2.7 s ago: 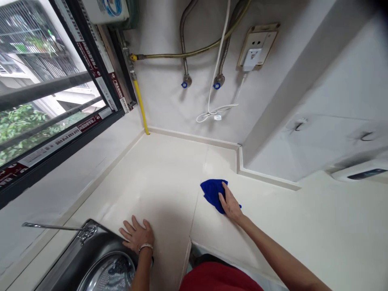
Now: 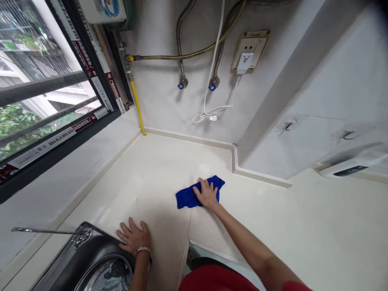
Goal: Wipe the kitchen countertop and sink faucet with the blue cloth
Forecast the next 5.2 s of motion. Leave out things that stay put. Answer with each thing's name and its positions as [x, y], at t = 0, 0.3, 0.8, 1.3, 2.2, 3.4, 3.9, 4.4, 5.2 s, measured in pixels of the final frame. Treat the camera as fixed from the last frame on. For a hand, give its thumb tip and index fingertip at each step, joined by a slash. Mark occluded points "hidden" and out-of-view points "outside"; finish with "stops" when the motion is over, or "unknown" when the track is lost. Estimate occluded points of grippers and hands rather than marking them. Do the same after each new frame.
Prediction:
blue cloth: [198, 194] [211, 204] [221, 166] [198, 156] [169, 189] [180, 150] [148, 151] [124, 171] [92, 190]
right hand: [195, 188]/[201, 179] [208, 207]/[207, 188] [217, 168]/[220, 157] [191, 157]/[196, 147] [167, 193]/[159, 180] [173, 151]/[176, 144] [142, 154]/[143, 145] [118, 176]/[117, 165] [92, 197]/[81, 195]

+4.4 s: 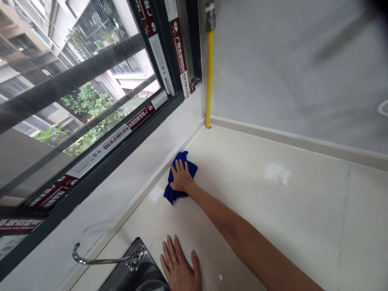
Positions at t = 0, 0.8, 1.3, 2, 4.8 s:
blue cloth: [179, 176] [146, 195] [159, 178] [180, 146] [190, 129]
right hand: [173, 182]/[172, 167] [145, 205]/[135, 200] [161, 184]/[152, 183] [183, 146]/[183, 137] [187, 134]/[191, 123]

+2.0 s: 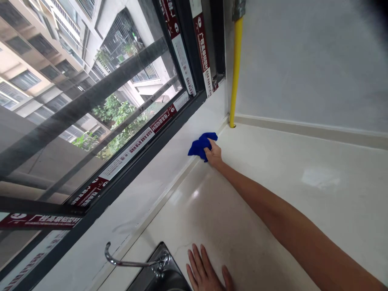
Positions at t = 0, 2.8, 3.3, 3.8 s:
blue cloth: [202, 146] [212, 129] [176, 176] [133, 217]
right hand: [205, 147]/[204, 137] [208, 133]/[213, 122] [167, 183]/[175, 168] [128, 211]/[128, 211]

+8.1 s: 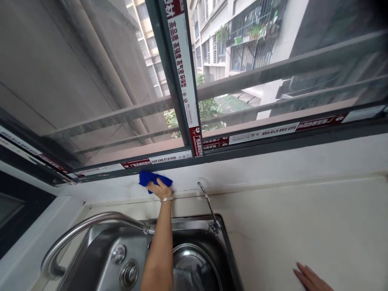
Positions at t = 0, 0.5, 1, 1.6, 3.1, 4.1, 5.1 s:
blue cloth: hidden [134, 188] [160, 195] [197, 195] [193, 199] [233, 258] [231, 195]

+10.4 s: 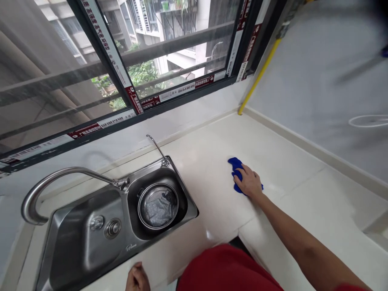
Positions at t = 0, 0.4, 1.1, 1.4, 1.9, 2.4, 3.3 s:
blue cloth: [241, 175] [257, 197] [214, 218] [193, 234] [147, 265] [122, 280] [234, 213]
right hand: [236, 176]/[236, 170] [248, 198]/[250, 189] [207, 227]/[202, 213] [185, 244]/[181, 230] [137, 285]/[135, 263] outside/[109, 287] [236, 221]/[231, 208]

